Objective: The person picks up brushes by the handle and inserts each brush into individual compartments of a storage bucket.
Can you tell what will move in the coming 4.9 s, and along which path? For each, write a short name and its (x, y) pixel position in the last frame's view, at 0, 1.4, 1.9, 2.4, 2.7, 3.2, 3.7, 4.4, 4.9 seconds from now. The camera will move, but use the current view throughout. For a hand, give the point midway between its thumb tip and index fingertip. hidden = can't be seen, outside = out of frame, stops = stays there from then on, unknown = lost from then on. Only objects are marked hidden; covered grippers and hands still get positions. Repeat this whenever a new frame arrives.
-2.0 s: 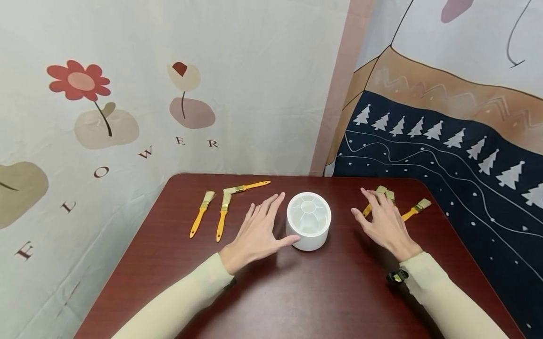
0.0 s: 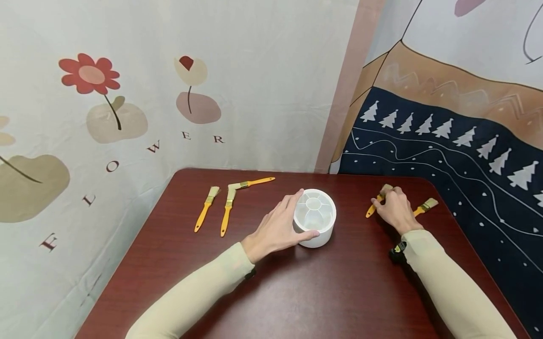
yellow-handled paintbrush: (378, 202) (368, 199) (365, 200) (364, 201) (362, 203) (349, 200) (346, 197) (343, 197) (337, 198)
right hand: (371, 199) (364, 203) (360, 201) (355, 202) (352, 204) (342, 202) (337, 199) (336, 198) (330, 200)

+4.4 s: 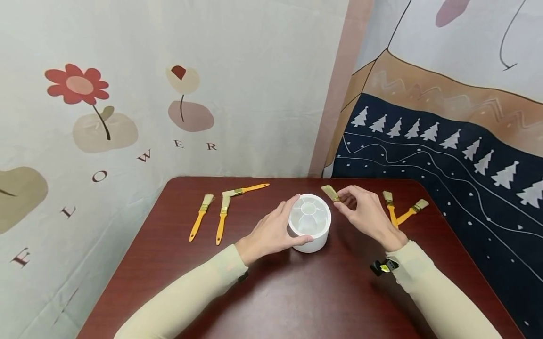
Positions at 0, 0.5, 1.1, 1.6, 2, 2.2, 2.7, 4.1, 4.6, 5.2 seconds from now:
yellow-handled paintbrush: (339, 202) (333, 203) (328, 206) (322, 207) (313, 210) (312, 212) (309, 217) (300, 229) (294, 224) (294, 224)
right hand: (330, 202) (324, 204) (318, 206) (311, 208) (305, 211) (304, 212) (303, 220) (300, 231) (313, 218) (334, 206)

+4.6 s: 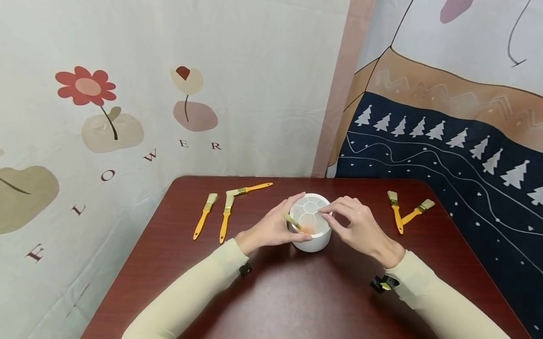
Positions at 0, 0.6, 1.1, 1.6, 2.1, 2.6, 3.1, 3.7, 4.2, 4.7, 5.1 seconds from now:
right hand: (315, 217) (337, 205) (350, 202) (362, 200) (373, 199) (381, 200) (383, 202) stops

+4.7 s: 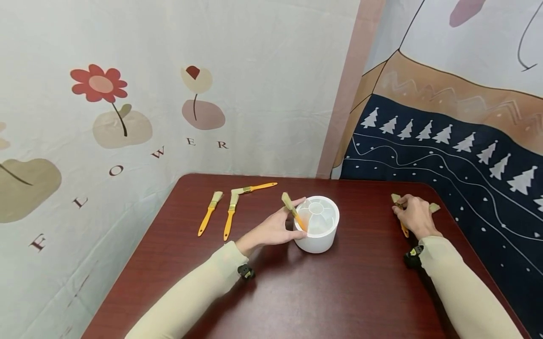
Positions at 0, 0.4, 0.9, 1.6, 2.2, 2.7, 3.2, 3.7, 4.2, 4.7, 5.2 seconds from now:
yellow-handled paintbrush: (400, 214) (399, 213) (398, 210) (384, 208) (371, 209) (359, 205) (350, 204) (343, 202) (331, 200) (324, 203) (321, 208)
right hand: (391, 206) (390, 204) (388, 203) (373, 197) (359, 198) (349, 195) (341, 195) (335, 195) (326, 195) (319, 200) (314, 207)

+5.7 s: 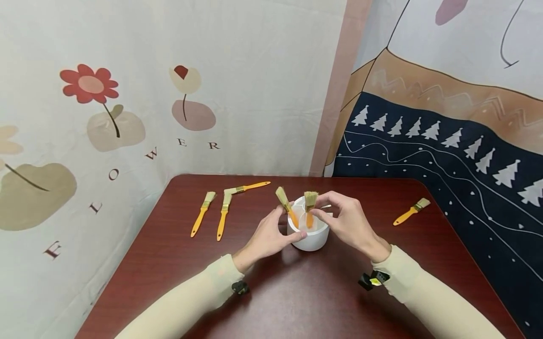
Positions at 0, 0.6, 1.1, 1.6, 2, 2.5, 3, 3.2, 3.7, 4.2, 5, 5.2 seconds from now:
yellow-handled paintbrush: (310, 210) (309, 217) (307, 221) (308, 225) (301, 228) (294, 224) stops
right hand: (305, 211) (305, 220) (306, 225) (306, 232) (305, 231) (316, 225) (333, 215) (338, 213) (350, 207) (364, 202) (384, 203) (389, 204)

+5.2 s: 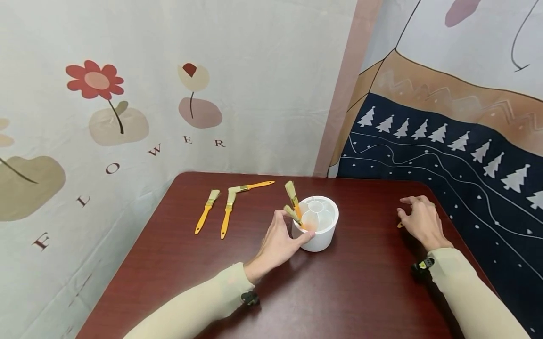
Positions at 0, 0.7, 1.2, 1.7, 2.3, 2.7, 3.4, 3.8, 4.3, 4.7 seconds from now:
yellow-handled paintbrush: (402, 223) (415, 215) (406, 213) (400, 207) (401, 206) (401, 206) (394, 203) (389, 199) (388, 198) (389, 205)
right hand: (394, 206) (406, 211) (397, 213) (394, 213) (395, 212) (391, 208) (389, 209) (383, 206) (374, 203) (369, 202)

